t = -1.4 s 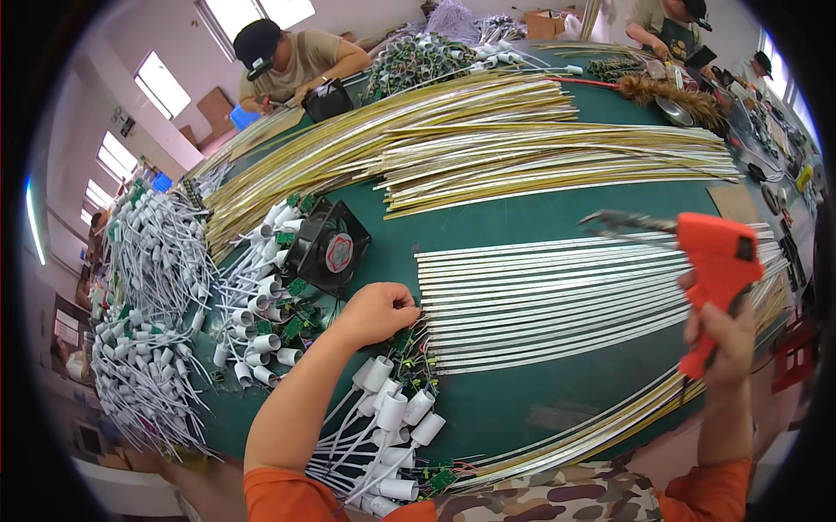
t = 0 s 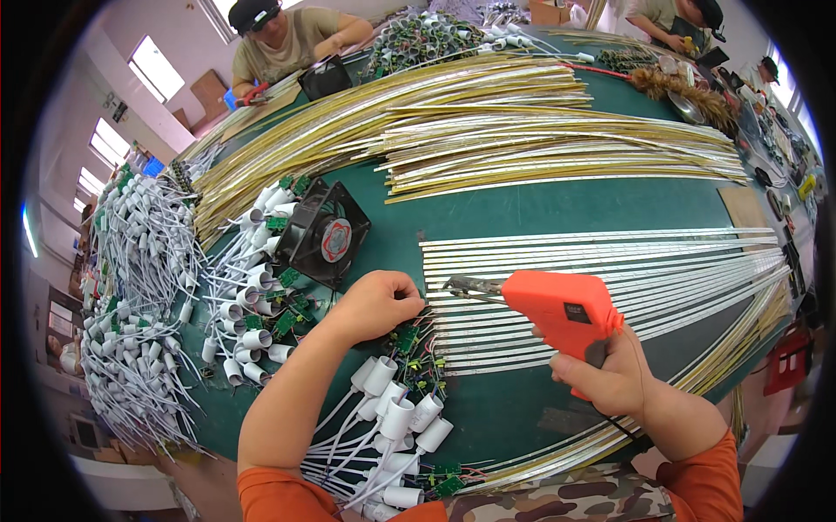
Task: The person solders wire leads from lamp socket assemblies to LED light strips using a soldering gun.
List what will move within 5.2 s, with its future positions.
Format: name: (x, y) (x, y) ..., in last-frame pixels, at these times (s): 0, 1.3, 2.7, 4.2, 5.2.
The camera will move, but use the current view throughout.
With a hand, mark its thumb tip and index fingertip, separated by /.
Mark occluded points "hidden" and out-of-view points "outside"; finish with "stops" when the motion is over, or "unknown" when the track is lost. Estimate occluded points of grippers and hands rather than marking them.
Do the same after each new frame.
orange soldering gun: (564, 309) (554, 319) (564, 314) (530, 330) (569, 312)
right hand: (561, 361)/(550, 321) (544, 368)/(543, 323) (554, 364)/(554, 317) (528, 375)/(526, 325) (559, 365)/(549, 301)

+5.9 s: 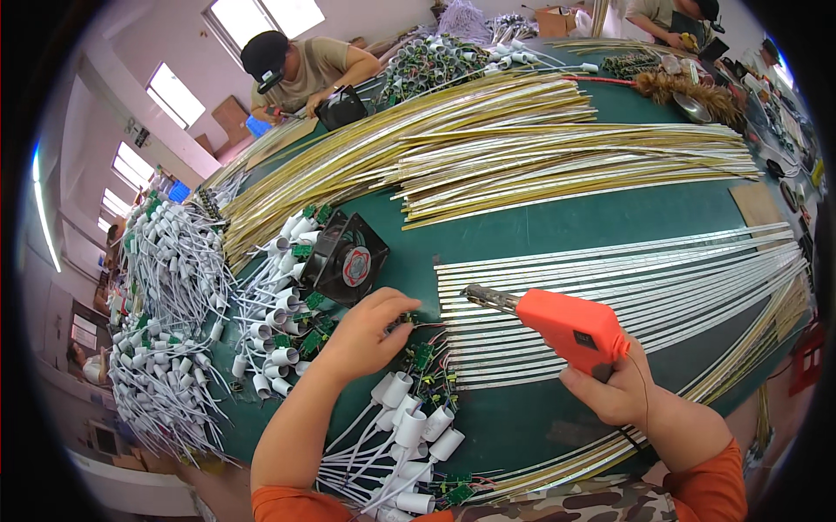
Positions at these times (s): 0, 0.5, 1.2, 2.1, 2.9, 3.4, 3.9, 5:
orange soldering gun: (575, 329) (581, 326) (582, 321) (566, 299) (561, 297) (602, 293) (575, 293) (624, 275)
white lamp socket assembly with circuit board: hidden (374, 348) (408, 380) stops
white lamp socket assembly with circuit board: hidden hidden hidden (505, 390) (501, 393) (486, 401) (512, 418) (385, 392)
left hand: (411, 333)/(419, 313) (390, 354)/(383, 319) (319, 350)/(315, 331) (513, 381)/(521, 343) (517, 393)/(520, 362) (511, 333)/(511, 335) (533, 349)/(534, 348) (385, 343)/(388, 337)
right hand: (565, 378)/(564, 336) (580, 372)/(569, 335) (580, 372)/(568, 329) (542, 377)/(545, 315) (559, 365)/(573, 273) (562, 358)/(591, 274) (559, 351)/(595, 274) (579, 346)/(588, 338)

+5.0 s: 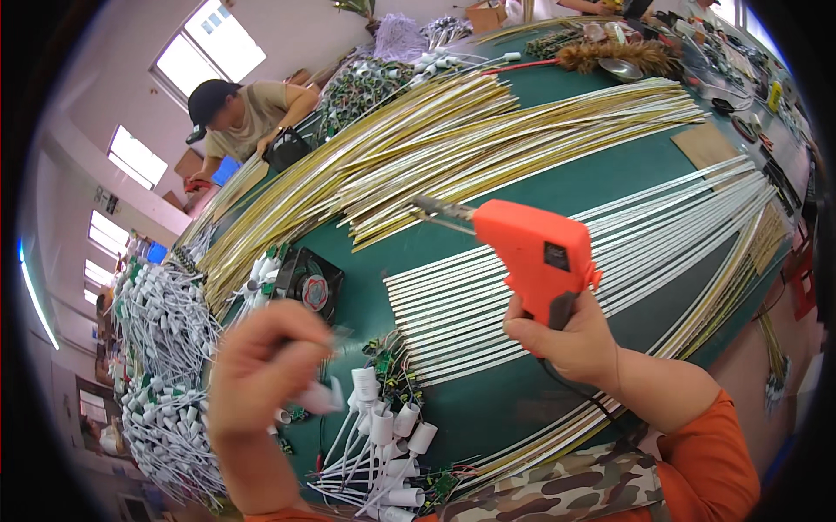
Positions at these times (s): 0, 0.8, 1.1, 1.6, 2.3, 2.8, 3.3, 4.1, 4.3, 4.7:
orange soldering gun: (538, 254) (503, 288) (485, 314) (472, 327) (469, 333) (480, 326) (485, 323) (479, 323) (471, 327) (464, 333)
left hand: (312, 357)/(314, 351) (386, 329)/(382, 336) (389, 330)/(384, 337) (392, 331)/(385, 339) (390, 332)/(384, 338) (389, 333)/(382, 339) (384, 333)/(382, 329) (390, 330)/(381, 340) stops
right hand: (506, 332)/(514, 322) (498, 349)/(486, 316) (486, 363)/(483, 327) (480, 374)/(469, 329) (479, 374)/(470, 338) (486, 373)/(475, 325) (490, 371)/(479, 322) (486, 369)/(476, 324) (480, 371)/(470, 326) (476, 374)/(465, 331)

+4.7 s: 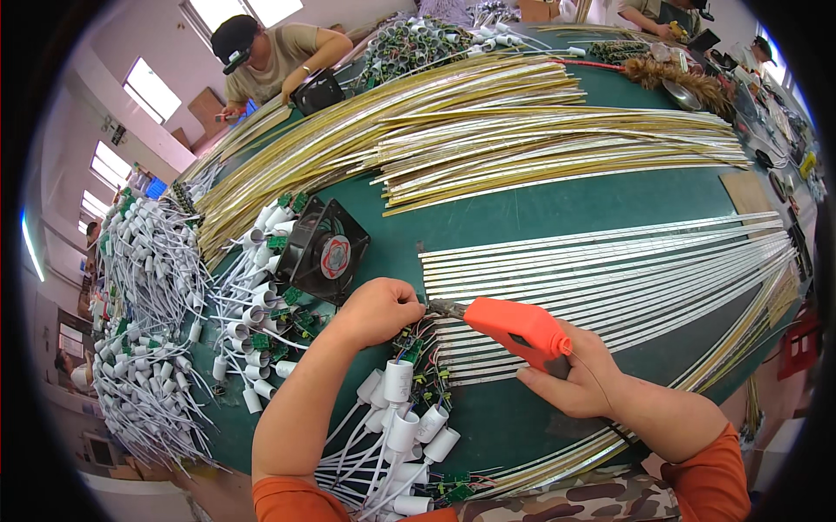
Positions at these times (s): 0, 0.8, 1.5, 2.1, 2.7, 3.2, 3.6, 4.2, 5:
orange soldering gun: (519, 330) (542, 323) (546, 323) (550, 321) (549, 321) (555, 317) (547, 315) (524, 321) (539, 319)
right hand: (524, 377)/(520, 328) (539, 374)/(538, 320) (546, 374)/(543, 320) (546, 373)/(544, 316) (546, 372)/(544, 316) (550, 374)/(548, 321) (543, 371)/(542, 322) (526, 371)/(525, 321) (536, 371)/(537, 318)

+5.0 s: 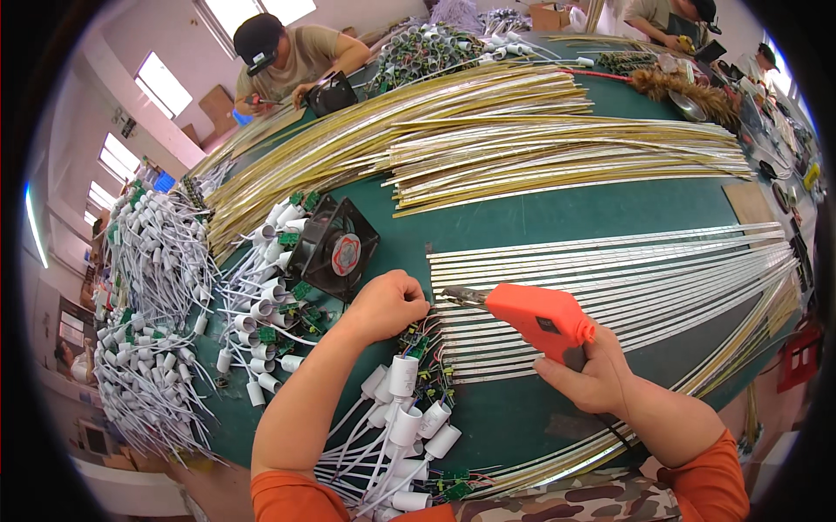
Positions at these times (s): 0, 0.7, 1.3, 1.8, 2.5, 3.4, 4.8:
orange soldering gun: (542, 320) (550, 321) (550, 317) (531, 321) (538, 322) (531, 326) (654, 287)
left hand: (423, 309)/(413, 309) (415, 307)/(416, 304) (424, 310)/(417, 309) (427, 311)/(415, 309) (427, 313)/(415, 311) (429, 314)/(416, 310) (403, 312)/(402, 294)
right hand: (538, 370)/(541, 319) (547, 370)/(549, 319) (546, 369)/(545, 320) (531, 367)/(529, 319) (537, 371)/(534, 322) (532, 373)/(529, 324) (637, 346)/(638, 307)

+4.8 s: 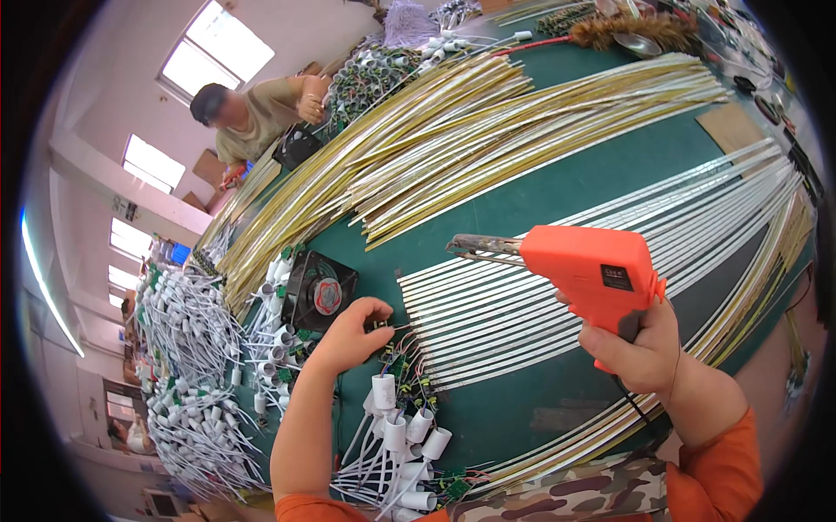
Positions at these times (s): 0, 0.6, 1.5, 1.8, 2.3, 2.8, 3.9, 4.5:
orange soldering gun: (596, 271) (601, 276) (625, 234) (628, 230) (611, 242) (616, 252) (592, 265) (575, 274)
white lamp socket assembly with circuit board: (375, 326) (381, 335) (443, 386) stops
white lamp socket assembly with circuit board: hidden hidden (286, 429) (286, 429) (277, 428) (279, 430) (368, 370) (370, 368)
left hand: (390, 334)/(388, 319) (397, 342)/(395, 312) (271, 436)/(264, 425) (322, 462)/(302, 445) (276, 441)/(276, 438) (288, 397)/(287, 382) (404, 317)/(402, 320) (403, 313)/(403, 321)
right hand: (584, 340)/(583, 296) (590, 342)/(588, 301) (625, 289)/(618, 243) (623, 283)/(614, 242) (605, 301)/(604, 247) (607, 316)/(603, 254) (586, 321)/(578, 269) (570, 331)/(564, 285)

